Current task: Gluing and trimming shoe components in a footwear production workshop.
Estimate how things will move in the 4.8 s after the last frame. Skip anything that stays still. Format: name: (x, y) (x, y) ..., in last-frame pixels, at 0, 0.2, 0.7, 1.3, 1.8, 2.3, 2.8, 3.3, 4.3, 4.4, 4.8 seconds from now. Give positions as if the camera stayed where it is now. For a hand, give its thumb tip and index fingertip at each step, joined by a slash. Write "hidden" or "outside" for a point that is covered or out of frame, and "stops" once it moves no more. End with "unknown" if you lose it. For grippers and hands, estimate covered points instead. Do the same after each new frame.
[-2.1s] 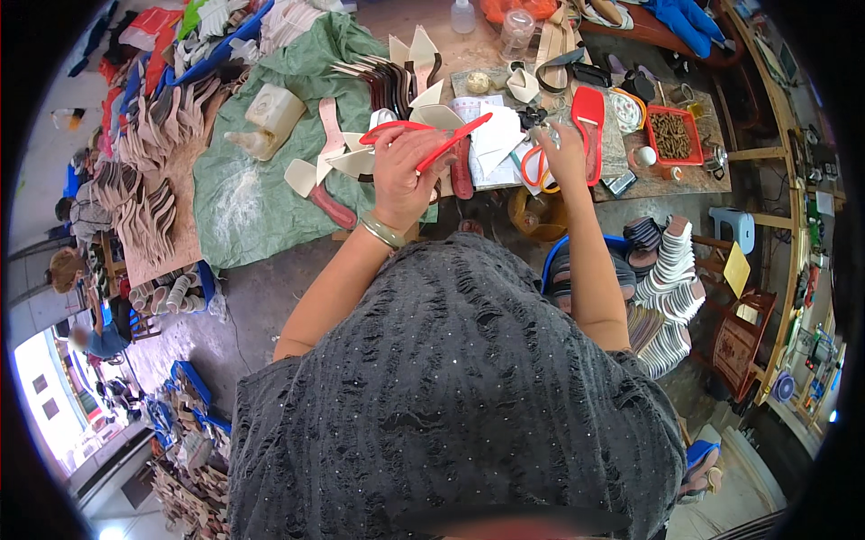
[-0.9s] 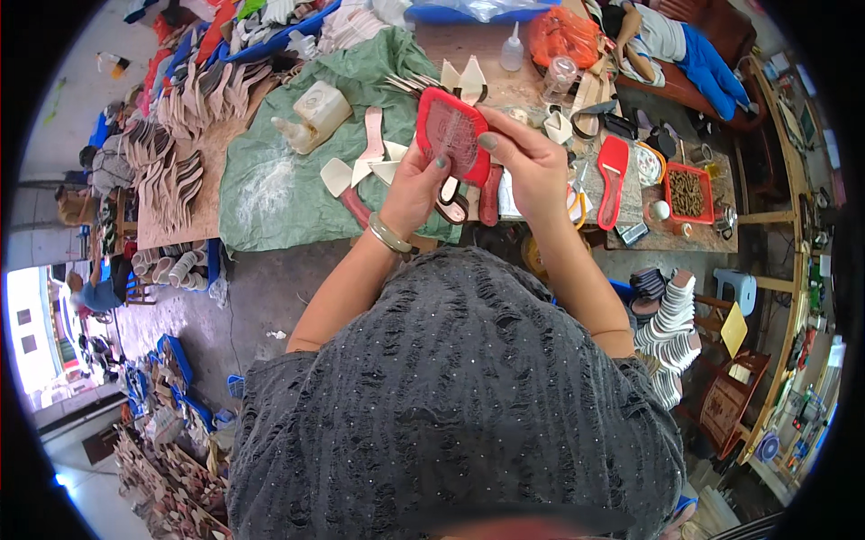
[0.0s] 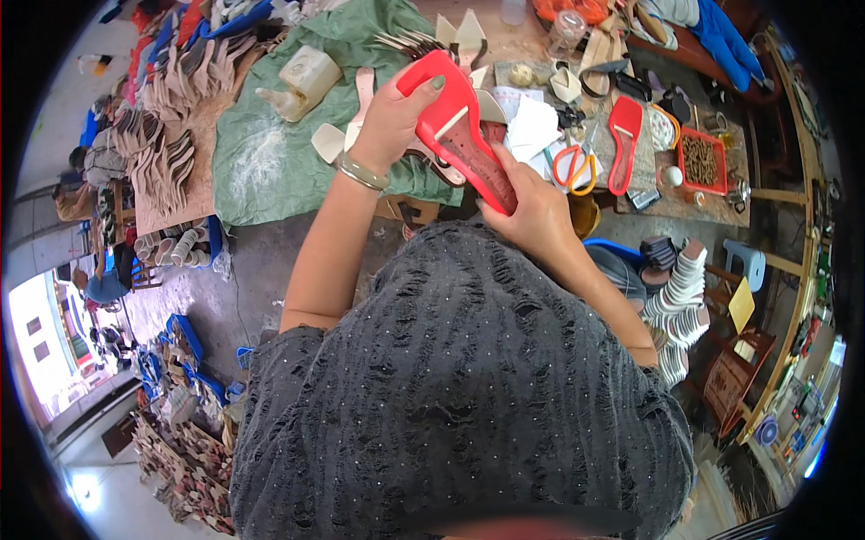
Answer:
red shoe sole: (456, 128) (479, 131) (518, 130) (615, 125) (523, 129) (528, 169) (564, 200) stops
red shoe sole: (623, 142) (623, 142) (623, 142) (638, 140) (650, 139) (638, 158) stops
orange-handled scissors: (577, 159) (577, 159) (577, 159) (577, 159) (577, 159) (586, 157) (644, 182) (640, 167) (630, 145) (624, 145) (620, 153)
left hand: (437, 77)/(451, 64) (467, 86)/(474, 68) (495, 121)/(490, 79) (543, 153)/(545, 145) (533, 133)/(529, 142) (517, 161)/(526, 172) (568, 204)/(568, 210) (561, 202)/(565, 207) stops
right hand: (489, 205)/(499, 147) (506, 204)/(519, 148) (538, 190)/(553, 160) (601, 168)/(620, 164) (616, 161)/(629, 166) (562, 170)/(590, 161) (627, 200)/(641, 185) (634, 173)/(639, 157) (622, 146)/(625, 142) (625, 151)/(627, 147) (613, 159)/(619, 160)

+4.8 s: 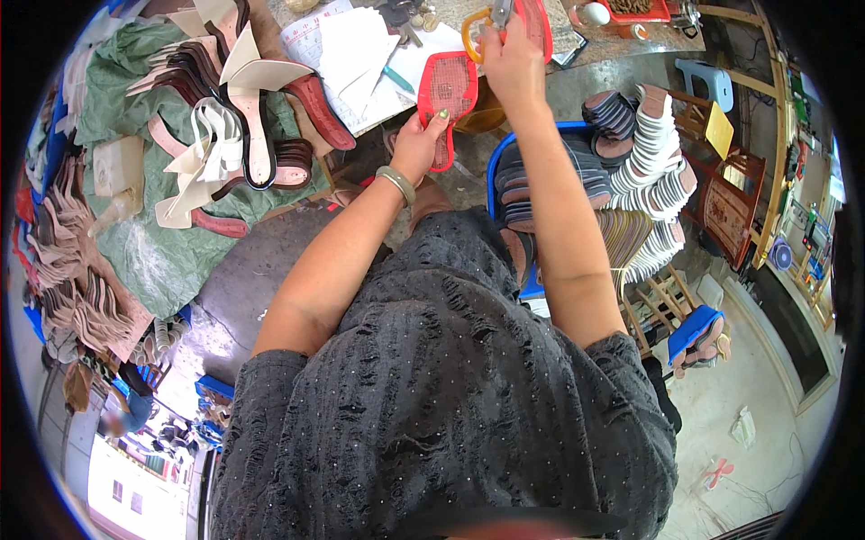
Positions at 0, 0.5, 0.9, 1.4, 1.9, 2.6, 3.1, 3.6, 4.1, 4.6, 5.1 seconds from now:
orange-handled scissors: (492, 26) (543, 24) (496, 29) (511, 36) (534, 35) (535, 23) (472, 8) (446, 22) (441, 8) (457, 8) (455, 5)
right hand: (492, 29)/(504, 26) (507, 31)/(532, 14) (488, 29)/(510, 20) (501, 39)/(526, 33) (510, 48)/(533, 34) (495, 35)/(518, 30) (473, 2)/outside (449, 20)/(472, 13) (441, 23)/(462, 10) (461, 16)/outside (444, 15)/(468, 4)

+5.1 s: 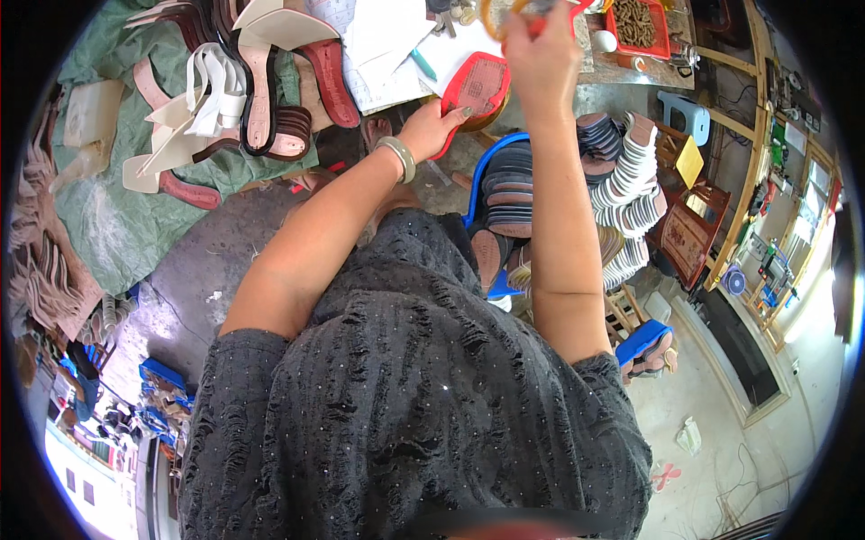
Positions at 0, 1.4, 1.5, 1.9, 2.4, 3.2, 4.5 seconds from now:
red shoe sole: (470, 99) (468, 101) (469, 100) (471, 102) (469, 102) (426, 128) (590, 7)
orange-handled scissors: (519, 13) (495, 34) (495, 30) (516, 29) (512, 49) (517, 53) (504, 41)
left hand: (469, 111)/(454, 115) (475, 114)/(460, 115) (475, 114)/(458, 115) (473, 112)/(456, 114) (477, 112)/(451, 119) (426, 147)/(426, 141) (360, 126)/(368, 93)
right hand: (500, 19)/(523, 16) (489, 46)/(511, 42) (490, 43)/(511, 38) (496, 47)/(514, 40) (481, 65)/(500, 48) (510, 48)/(516, 47) (556, 43)/(585, 29)

